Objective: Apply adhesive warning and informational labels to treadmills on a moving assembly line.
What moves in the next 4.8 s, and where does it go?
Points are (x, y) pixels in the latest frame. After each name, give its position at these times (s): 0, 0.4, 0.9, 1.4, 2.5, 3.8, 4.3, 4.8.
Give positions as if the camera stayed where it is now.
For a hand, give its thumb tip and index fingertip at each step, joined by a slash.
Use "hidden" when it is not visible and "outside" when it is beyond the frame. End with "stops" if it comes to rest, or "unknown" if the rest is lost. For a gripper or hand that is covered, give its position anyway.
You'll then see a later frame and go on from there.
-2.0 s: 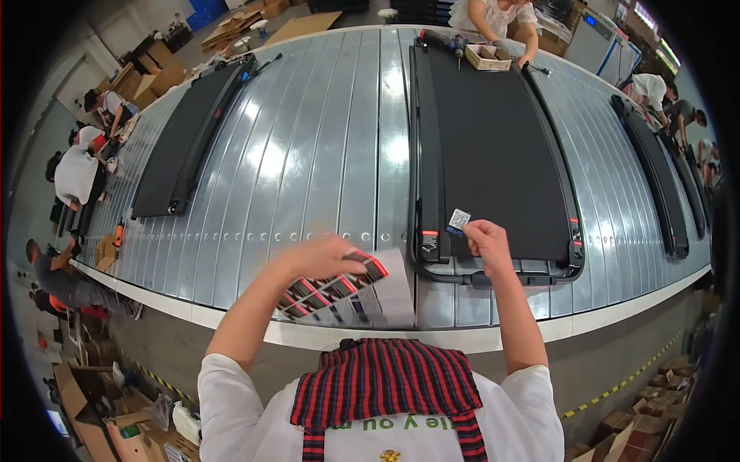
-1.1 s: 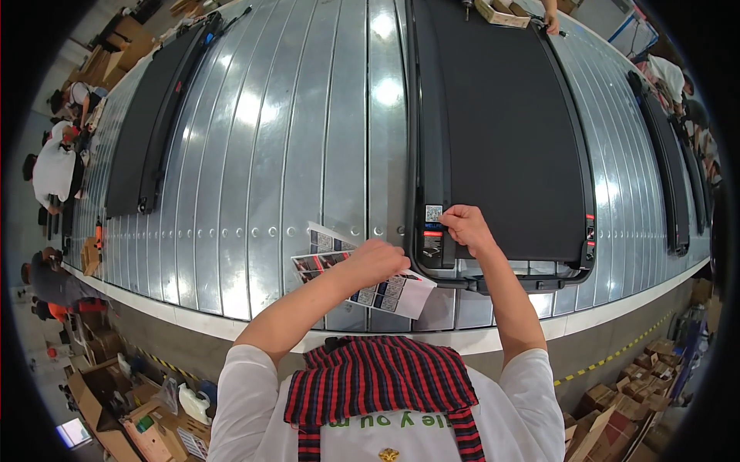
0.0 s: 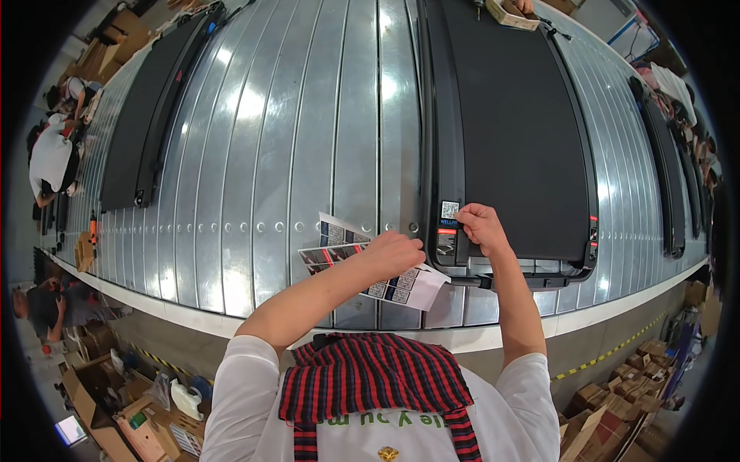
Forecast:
sheets of QR and warning labels: (375, 271) (373, 268) (371, 262) (372, 258) (361, 295) (241, 370) (278, 374) (355, 334)
left hand: (409, 262)/(408, 261) (411, 259)/(408, 260) (408, 258)/(406, 257) (412, 255)/(410, 254) (356, 280)/(358, 275) (215, 356)/(222, 339) (255, 365)/(259, 347) (330, 328)/(335, 307)
right hand: (457, 213)/(459, 218) (455, 214)/(457, 219) (458, 214)/(460, 220) (456, 215)/(458, 220) (436, 228)/(448, 209) (255, 376)/(252, 365) (303, 368)/(301, 355) (397, 302)/(392, 291)

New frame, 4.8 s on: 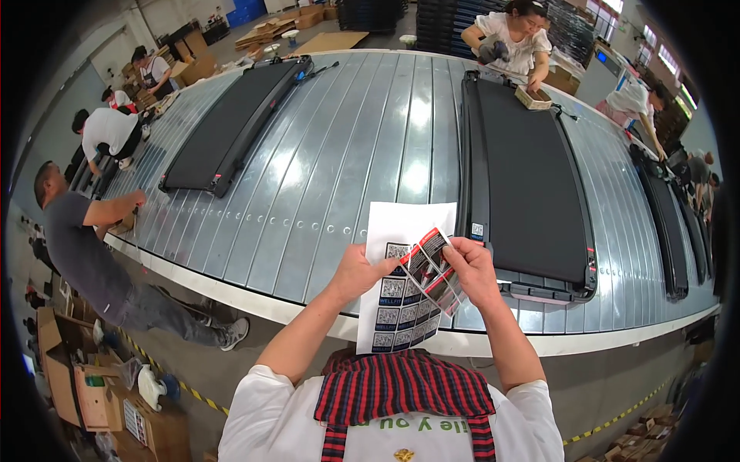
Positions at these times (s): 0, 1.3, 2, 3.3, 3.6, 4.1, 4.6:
sheets of QR and warning labels: (409, 277) (355, 240) (410, 240) (431, 233) (428, 238) (414, 280) (373, 309)
red and black warning sticker: hidden hidden (437, 232) (482, 185) (474, 175) (415, 234) (377, 284)
left hand: (396, 260)/(399, 252) (364, 225)/(371, 223) (390, 225)/(393, 228) (402, 222)/(406, 214) (425, 235)/(423, 228) (403, 290)/(407, 277) (359, 324)/(364, 310)
right hand: (444, 250)/(440, 246) (386, 226)/(384, 227) (460, 232)/(454, 234) (458, 244)/(481, 198) (449, 228)/(478, 189) (442, 275)/(434, 242) (410, 309)/(391, 287)

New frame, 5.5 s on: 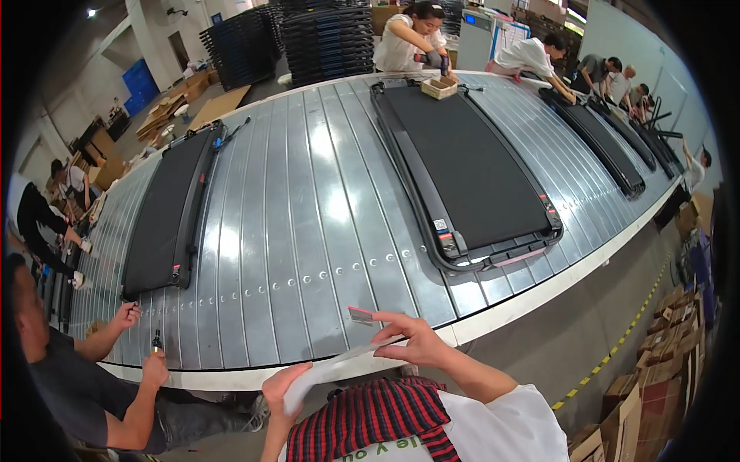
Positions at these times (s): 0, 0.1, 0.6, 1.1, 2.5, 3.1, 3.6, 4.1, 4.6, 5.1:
sheets of QR and warning labels: (335, 367) (311, 362) (314, 356) (367, 348) (420, 424) (474, 363) (441, 461) outside stops
red and black warning sticker: (361, 315) (344, 315) (357, 305) (370, 295) (413, 405) hidden hidden outside stops
left hand: (307, 376)/(303, 366) (289, 375)/(281, 364) (299, 373)/(285, 358) (341, 371)/(337, 366) (403, 435)/(404, 423) (465, 383)/(458, 387) (451, 454)/(446, 453) outside outside outside
right hand: (379, 357)/(369, 318) (365, 362)/(358, 321) (349, 368)/(342, 343) (387, 343)/(377, 302) (448, 405)/(425, 404) (485, 346)/(469, 344) (461, 433)/(443, 440) outside outside outside

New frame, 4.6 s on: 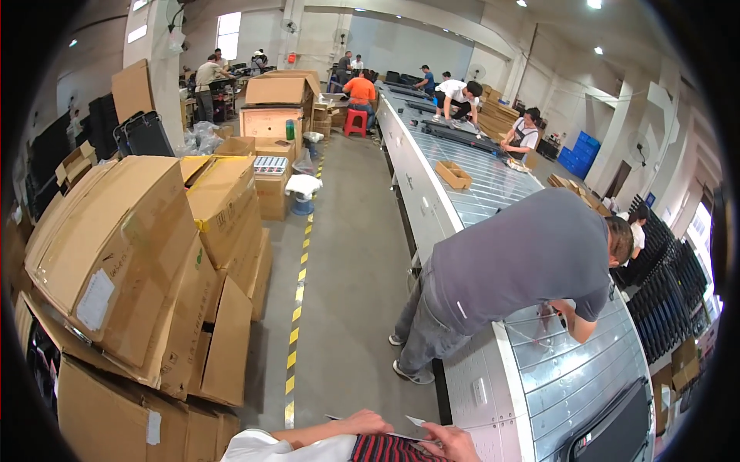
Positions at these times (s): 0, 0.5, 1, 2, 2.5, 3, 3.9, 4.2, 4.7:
sheets of QR and warning labels: (391, 434) (399, 433) (376, 420) (444, 428) (483, 436) (462, 439) (431, 428) (511, 442) hidden
red and black warning sticker: (416, 422) (420, 420) (392, 407) (468, 420) (497, 427) (477, 436) (447, 436) (538, 450) (554, 392)
left hand: (383, 436)/(382, 433) (387, 435)/(389, 432) (377, 427)/(378, 423) (438, 432)/(435, 432) (468, 436)/(468, 434) (453, 432)/(454, 434) (420, 423)/(424, 427) (493, 430)/(493, 430) unknown
right hand: (424, 443)/(427, 424) (424, 446)/(429, 426) (404, 431)/(403, 410) (473, 437)/(476, 421) (493, 447)/(500, 434) (466, 452)/(474, 444) (435, 449)/(443, 446) (513, 460)/(537, 455) (539, 407)/(557, 397)

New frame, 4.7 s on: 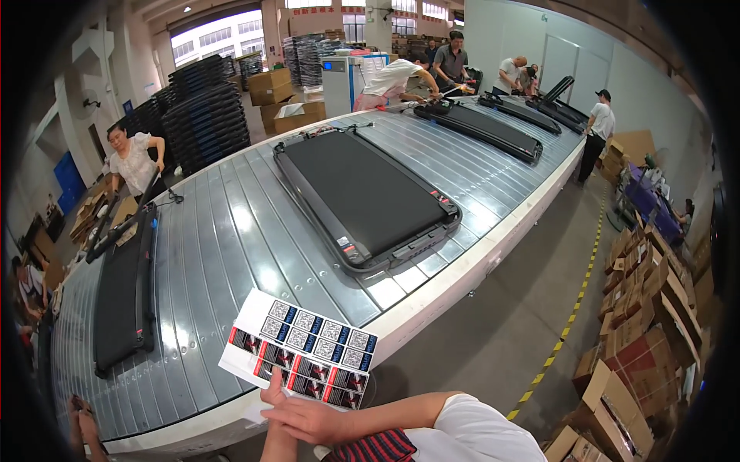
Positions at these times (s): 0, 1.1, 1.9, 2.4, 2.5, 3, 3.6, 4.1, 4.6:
sheets of QR and warning labels: hidden hidden (251, 364) (217, 386) (212, 390) (176, 405) (164, 402) (161, 392) (149, 360)
red and black warning sticker: (259, 412) (201, 419) (205, 406) (233, 396) (224, 398) (181, 398) (189, 377) (183, 338) (174, 326)
right hand: (286, 426)/(267, 409) (219, 431)/(200, 418) (224, 428)/(209, 413) (231, 406)/(225, 398) (221, 405)/(216, 398) (169, 401)/(170, 398) (174, 376)/(175, 376) (170, 333)/(174, 335) (163, 320)/(166, 323)

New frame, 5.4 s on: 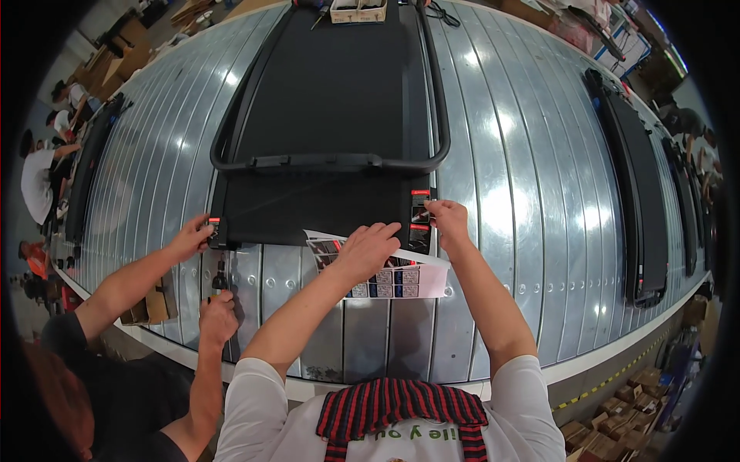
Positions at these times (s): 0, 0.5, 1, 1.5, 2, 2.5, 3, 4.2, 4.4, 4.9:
sheets of QR and warning labels: (382, 270) (379, 269) (378, 272) (376, 273) (376, 274) (373, 270) (368, 278) (219, 352) (180, 338) (167, 332)
left hand: (385, 256)/(388, 250) (385, 254)/(390, 248) (387, 257)/(393, 246) (389, 251)/(391, 247) (385, 254)/(391, 248) (388, 255)/(394, 247) (371, 264)/(376, 257) (188, 329)/(209, 315) (160, 316)/(173, 306) (154, 309)/(168, 304)
right hand: (425, 202)/(427, 206) (427, 201)/(428, 206) (428, 202)/(430, 205) (427, 202)/(429, 206) (428, 203)/(428, 207) (423, 207)/(452, 187) (441, 195)/(454, 199) (223, 351)/(210, 333) (187, 356)/(167, 349) (178, 349)/(157, 335)

